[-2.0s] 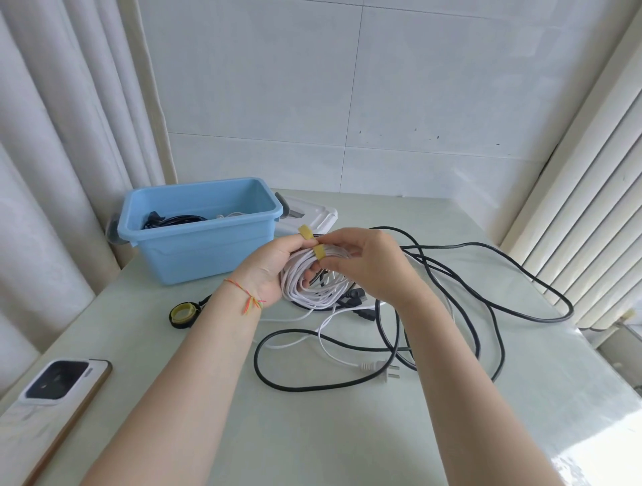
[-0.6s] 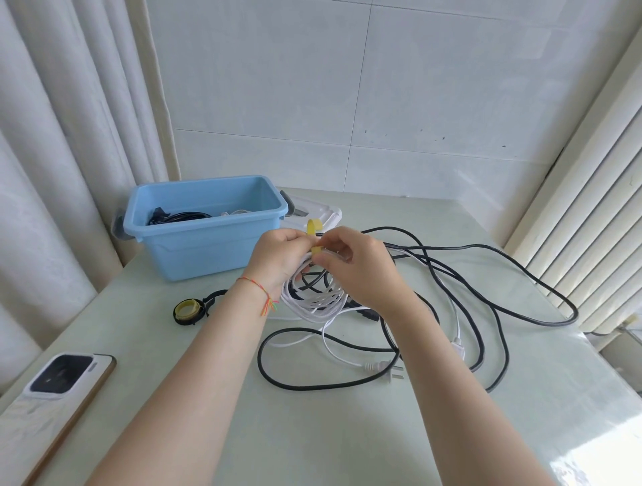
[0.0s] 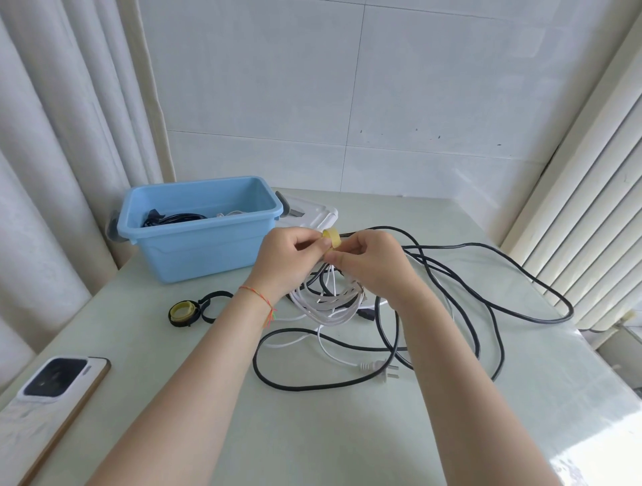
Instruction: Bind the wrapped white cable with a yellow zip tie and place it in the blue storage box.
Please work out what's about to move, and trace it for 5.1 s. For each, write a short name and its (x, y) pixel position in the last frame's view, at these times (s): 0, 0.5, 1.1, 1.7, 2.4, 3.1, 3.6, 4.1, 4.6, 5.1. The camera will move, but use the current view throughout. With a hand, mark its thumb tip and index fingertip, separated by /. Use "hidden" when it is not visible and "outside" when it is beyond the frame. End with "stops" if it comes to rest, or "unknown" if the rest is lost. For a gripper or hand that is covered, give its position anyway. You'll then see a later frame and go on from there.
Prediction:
coiled white cable: (327, 295) (337, 284) (345, 284) (334, 257) (314, 245) (331, 268) (291, 257) (216, 186) (225, 205) (174, 134)
yellow cable tie: (331, 238) (337, 249) (341, 262) (324, 241) (335, 237) (331, 238) hidden hidden hidden hidden
left hand: (326, 240)/(330, 245) (333, 237)/(339, 240) (341, 254)/(344, 245) (331, 233)/(332, 233) (337, 236)/(336, 230) (327, 229)/(331, 230) (277, 210)/(284, 212) (171, 199)/(180, 192) (204, 208)/(204, 225) (183, 155)/(192, 164)
right hand: (324, 252)/(336, 256) (338, 248)/(342, 250) (341, 246)/(342, 249) (345, 243)/(331, 247) (337, 242)/(342, 247) (357, 219)/(329, 242) (303, 235)/(318, 238) (245, 186)/(249, 194) (231, 190)/(242, 195) (180, 122)/(182, 113)

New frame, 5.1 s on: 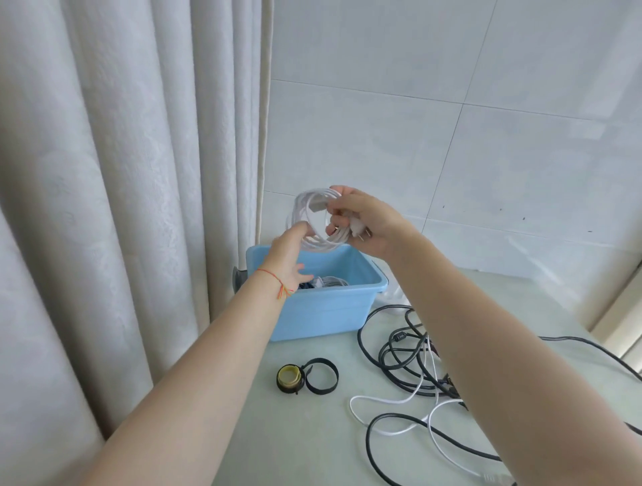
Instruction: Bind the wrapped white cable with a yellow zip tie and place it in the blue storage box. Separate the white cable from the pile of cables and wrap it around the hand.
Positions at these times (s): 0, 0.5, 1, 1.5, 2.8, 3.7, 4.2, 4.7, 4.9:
coiled white cable: (321, 217) (339, 248) (333, 278) (323, 275) stops
white extension cord: (426, 413) (426, 413) (426, 413) (426, 413) (458, 338) (544, 430) (500, 457) (536, 366) (526, 369)
tangled black cables: (411, 356) (411, 356) (411, 356) (411, 356) (411, 356) (411, 356) (465, 368) (471, 361) (492, 376)
left hand: (317, 231)/(311, 235) (342, 231)/(336, 244) (322, 262)/(313, 261) (412, 293)/(408, 307) (405, 284)/(414, 292) (484, 457)/(509, 401) (463, 389)/(457, 377) (391, 274)/(388, 287) (426, 324)/(428, 307)
right hand: (325, 207)/(328, 199) (347, 240)/(341, 236) (354, 251)/(348, 250) (432, 308)/(424, 316) (514, 401)/(500, 400) (595, 401)/(550, 400) (520, 410)/(514, 415) (631, 315)/(613, 325) (584, 347)/(570, 347)

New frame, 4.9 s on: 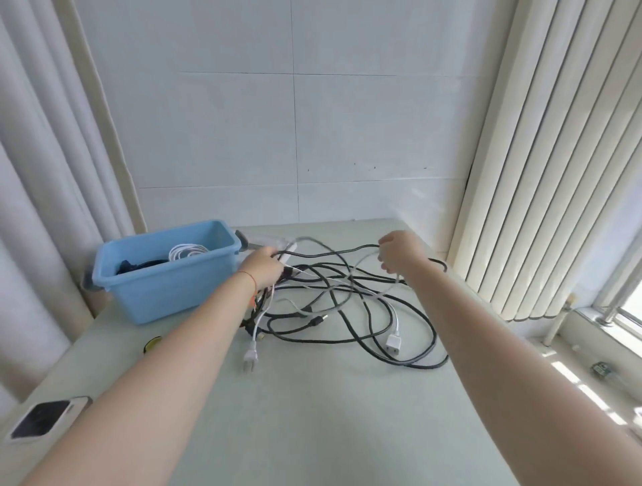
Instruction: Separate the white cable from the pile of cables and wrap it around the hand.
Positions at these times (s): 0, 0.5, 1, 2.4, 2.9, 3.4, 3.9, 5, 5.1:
white extension cord: (351, 281) (362, 229) (367, 292) (337, 316) (352, 321) (350, 324) (347, 324) (367, 321) (372, 320)
tangled black cables: (341, 296) (356, 308) (356, 308) (337, 287) (338, 292) (339, 303) (343, 308) stops
left hand: (274, 268)/(281, 255) (320, 284)/(321, 295) (352, 255)/(348, 254) (284, 261)/(288, 250) (279, 255)/(280, 246) (316, 308)/(322, 301) (318, 258)/(318, 256) (306, 290)/(307, 300) (304, 276)/(309, 290)
right hand: (385, 252)/(379, 255) (399, 201)/(390, 213) (346, 256)/(341, 262) (359, 305)/(328, 299) (349, 298)/(346, 306) (356, 266)/(345, 272) (357, 268)/(343, 274) (411, 241)/(409, 259) (433, 251)/(426, 266)

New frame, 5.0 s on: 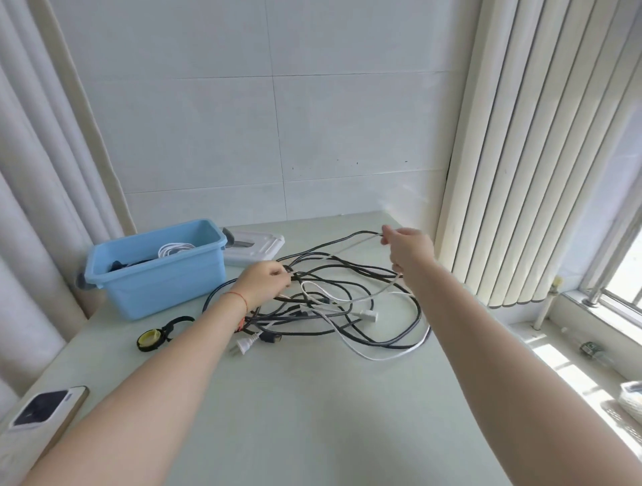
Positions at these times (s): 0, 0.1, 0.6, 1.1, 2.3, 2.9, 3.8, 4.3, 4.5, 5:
white extension cord: (346, 304) (351, 303) (338, 307) (358, 292) (322, 317) (294, 296) (277, 262) (285, 298) (288, 303) (289, 306)
left hand: (289, 278)/(289, 288) (285, 265)/(291, 278) (313, 244)/(322, 251) (312, 219)/(322, 219) (278, 271)/(286, 295) (272, 260)/(267, 277) (239, 237)/(229, 256) (244, 234)/(249, 253) (280, 256)/(280, 279) (289, 263)/(274, 295)
right hand: (384, 227)/(382, 244) (406, 236)/(399, 250) (328, 231)/(325, 245) (364, 247)/(349, 250) (296, 297)/(299, 299) (306, 255)/(308, 268) (307, 278)/(298, 273) (297, 297)/(299, 300) (282, 294)/(280, 308) (291, 283)/(295, 282)

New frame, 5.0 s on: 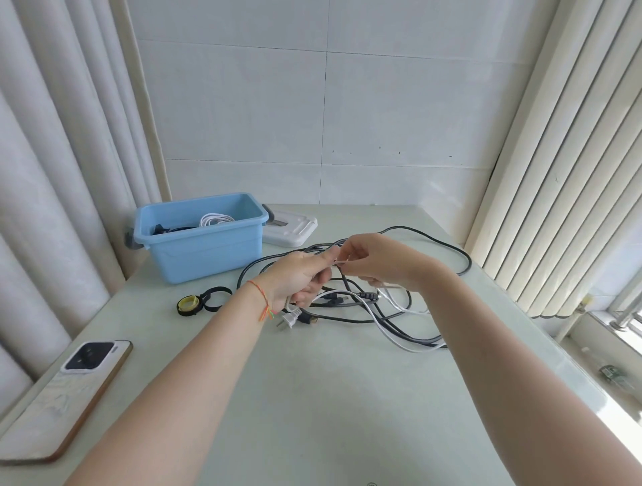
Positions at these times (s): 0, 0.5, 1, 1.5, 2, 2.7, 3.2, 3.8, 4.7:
white extension cord: (336, 291) (329, 296) (346, 286) (330, 275) (331, 286) (300, 233) (318, 279) (329, 294) (338, 285)
left hand: (341, 248)/(322, 278) (341, 267)/(318, 279) (327, 234)/(315, 264) (320, 235)/(310, 257) (322, 221)/(326, 240) (315, 222)/(315, 252) (334, 260)/(330, 285) (328, 241)/(304, 265) (331, 242)/(304, 269)
right hand: (340, 269)/(343, 268) (340, 262)/(338, 272) (341, 239)/(339, 249) (340, 258)/(342, 271) (330, 240)/(337, 273) (365, 295)/(358, 293) (352, 269)/(357, 283) (328, 255)/(314, 244) (334, 240)/(333, 240)

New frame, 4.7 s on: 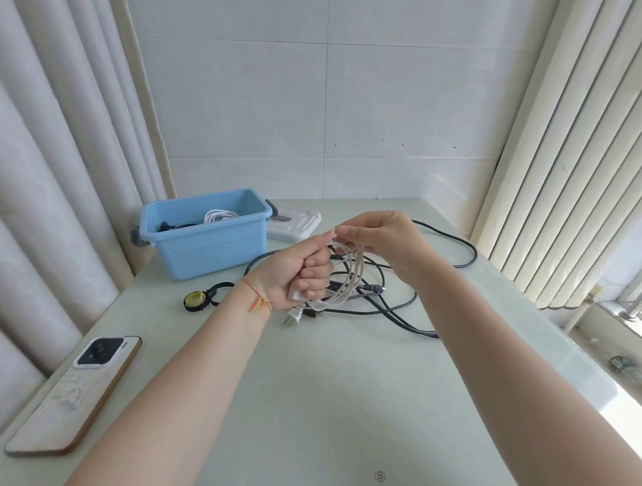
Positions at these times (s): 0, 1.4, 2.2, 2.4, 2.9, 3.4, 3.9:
white extension cord: (343, 278) (298, 226) (315, 235) (316, 240) (323, 245) (310, 243) (299, 239)
left hand: (335, 234)/(308, 262) (280, 194)/(292, 202) (311, 229)/(305, 251) (325, 238)/(304, 252) (322, 232)/(304, 252) (304, 213)/(291, 238) (271, 220)/(266, 239)
right hand: (338, 232)/(337, 233) (325, 254)/(320, 263) (369, 216)/(363, 221) (397, 214)/(392, 215) (390, 224)/(379, 225) (337, 222)/(337, 241) (390, 224)/(384, 219)

